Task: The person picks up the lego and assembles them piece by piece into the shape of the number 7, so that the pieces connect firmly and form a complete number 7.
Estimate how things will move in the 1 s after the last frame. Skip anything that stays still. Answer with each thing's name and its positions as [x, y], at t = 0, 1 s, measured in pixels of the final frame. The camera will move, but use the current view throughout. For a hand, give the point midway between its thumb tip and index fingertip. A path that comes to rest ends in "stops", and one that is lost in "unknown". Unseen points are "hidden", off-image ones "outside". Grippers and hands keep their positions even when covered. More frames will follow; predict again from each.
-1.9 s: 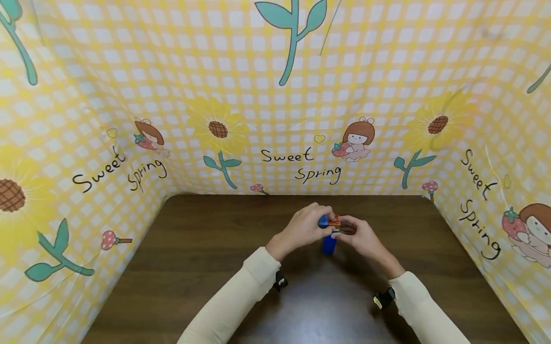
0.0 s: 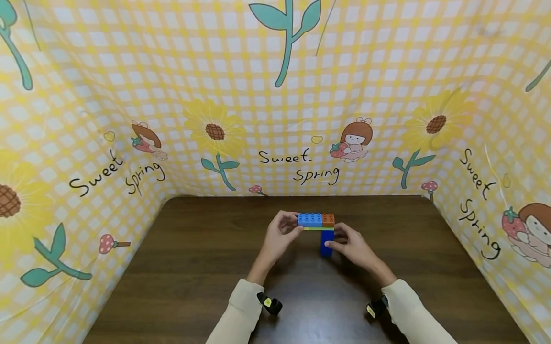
multicolored lego number 7: [320, 229] [308, 235]
left hand: [290, 222] [279, 221]
right hand: [317, 235] [304, 237]

